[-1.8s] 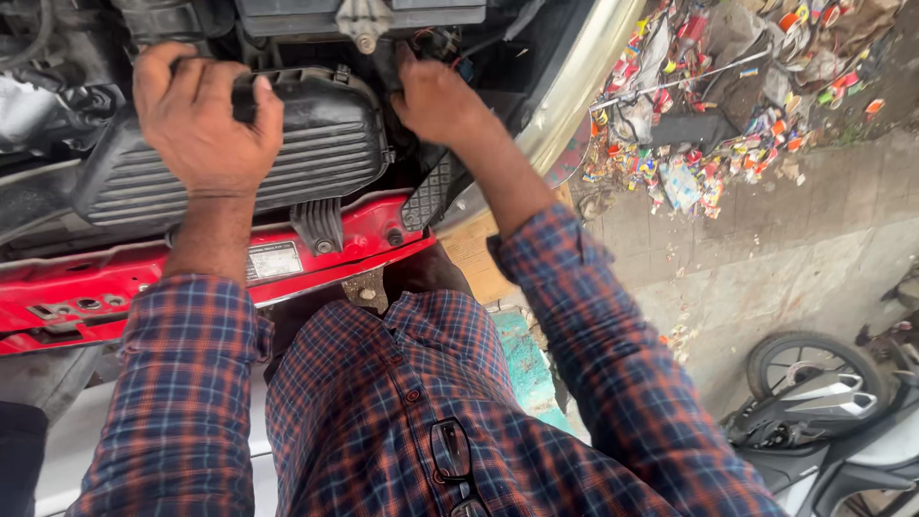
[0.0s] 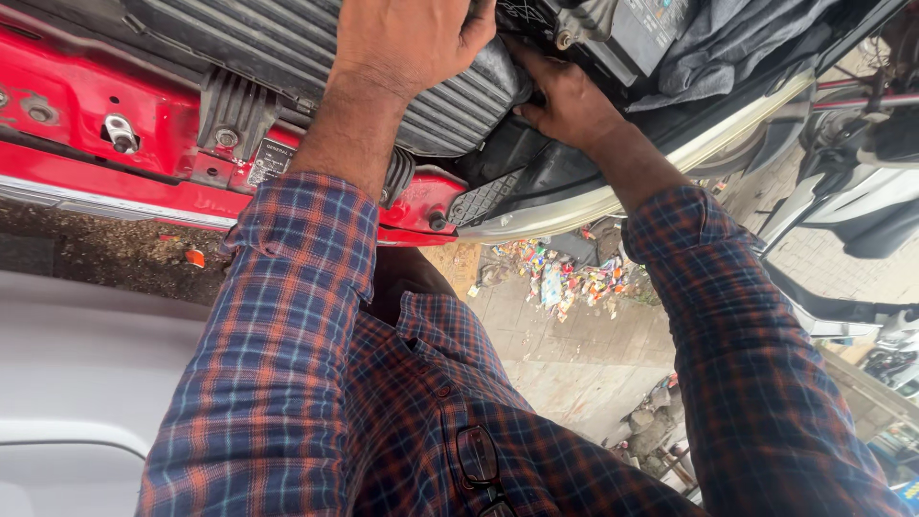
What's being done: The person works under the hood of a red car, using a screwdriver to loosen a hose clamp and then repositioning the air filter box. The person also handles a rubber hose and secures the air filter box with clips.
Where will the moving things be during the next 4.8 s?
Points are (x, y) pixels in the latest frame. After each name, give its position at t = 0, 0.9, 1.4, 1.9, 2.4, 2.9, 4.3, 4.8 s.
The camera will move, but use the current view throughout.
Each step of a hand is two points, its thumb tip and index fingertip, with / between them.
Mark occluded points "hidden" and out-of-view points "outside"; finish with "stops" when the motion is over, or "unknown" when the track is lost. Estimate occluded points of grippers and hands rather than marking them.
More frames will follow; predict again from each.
right hand: (518, 115)/(515, 49) (514, 120)/(521, 54) (486, 108)/(479, 87) (466, 115)/(470, 89) (465, 110)/(468, 82) (463, 109)/(466, 77) (479, 100)/(479, 75) (480, 109)/(481, 92)

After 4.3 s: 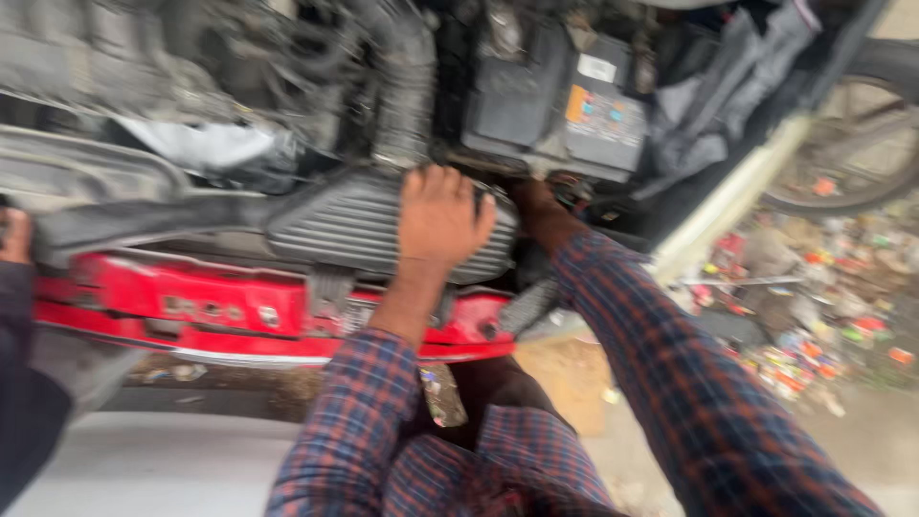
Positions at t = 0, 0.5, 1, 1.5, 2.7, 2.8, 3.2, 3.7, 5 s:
left hand: (486, 172)/(453, 151) (443, 195)/(445, 165) (310, 329)/(300, 313) (321, 304)/(307, 292) (305, 289)/(306, 283) (306, 291)/(308, 279) (301, 296)/(303, 289) (308, 297)/(310, 290) (300, 303)/(307, 294)
right hand: (510, 198)/(508, 177) (512, 206)/(512, 191) (411, 334)/(430, 309) (440, 306)/(434, 280) (423, 301)/(423, 289) (418, 293)/(425, 279) (427, 308)/(427, 286) (418, 301)/(432, 300) (425, 302)/(432, 295)

